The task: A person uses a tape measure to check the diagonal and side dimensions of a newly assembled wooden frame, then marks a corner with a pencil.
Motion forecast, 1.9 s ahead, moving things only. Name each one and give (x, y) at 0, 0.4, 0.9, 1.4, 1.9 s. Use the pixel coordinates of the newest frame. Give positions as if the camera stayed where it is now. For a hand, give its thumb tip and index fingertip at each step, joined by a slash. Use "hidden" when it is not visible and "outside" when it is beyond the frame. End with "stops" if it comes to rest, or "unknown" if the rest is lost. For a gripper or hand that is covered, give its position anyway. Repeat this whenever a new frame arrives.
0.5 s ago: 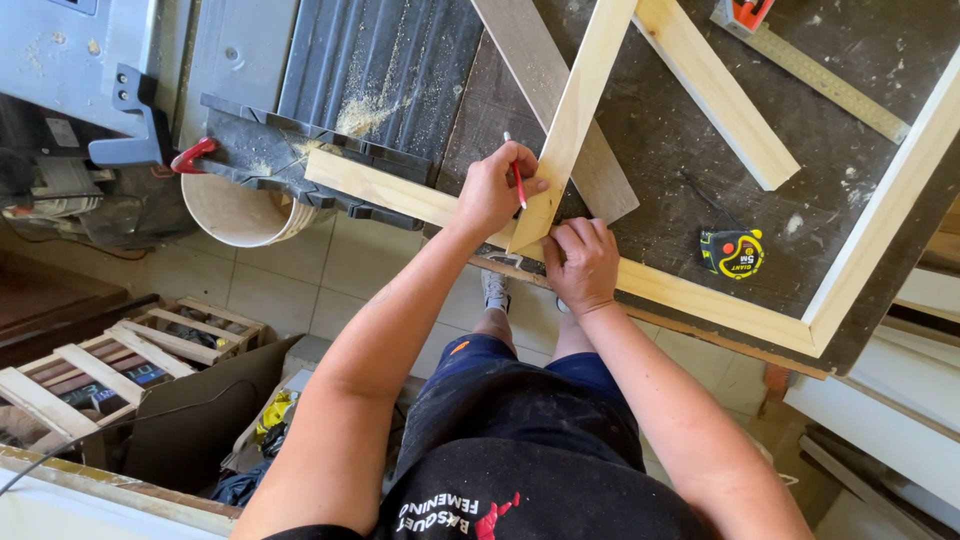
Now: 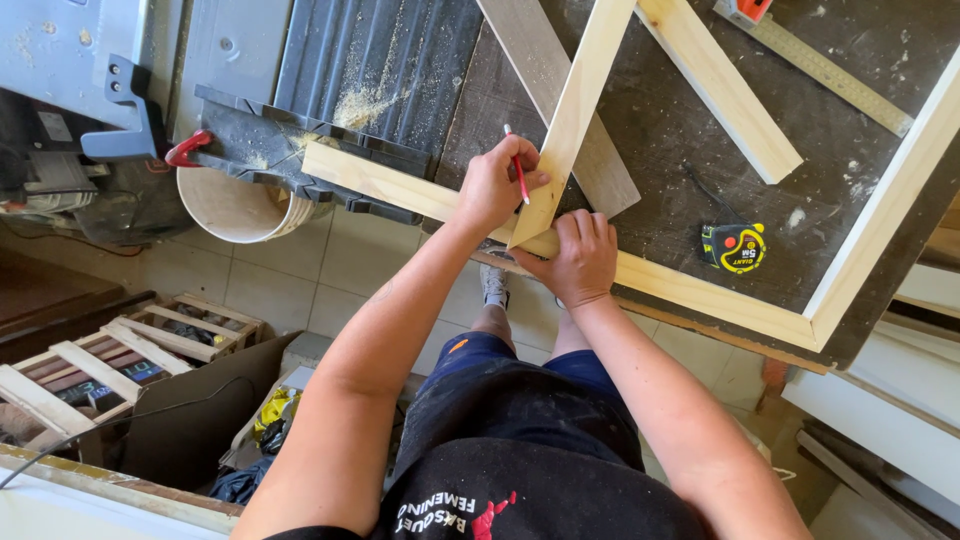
red pencil: (518, 166) (518, 166) (496, 167) (472, 210) (467, 184)
left hand: (547, 179)/(533, 161) (546, 179)/(534, 160) (521, 152)/(524, 133) (504, 217)/(502, 208) (472, 218)/(493, 193)
right hand: (512, 248)/(557, 235) (512, 248)/(558, 237) (517, 249)/(549, 208) stops

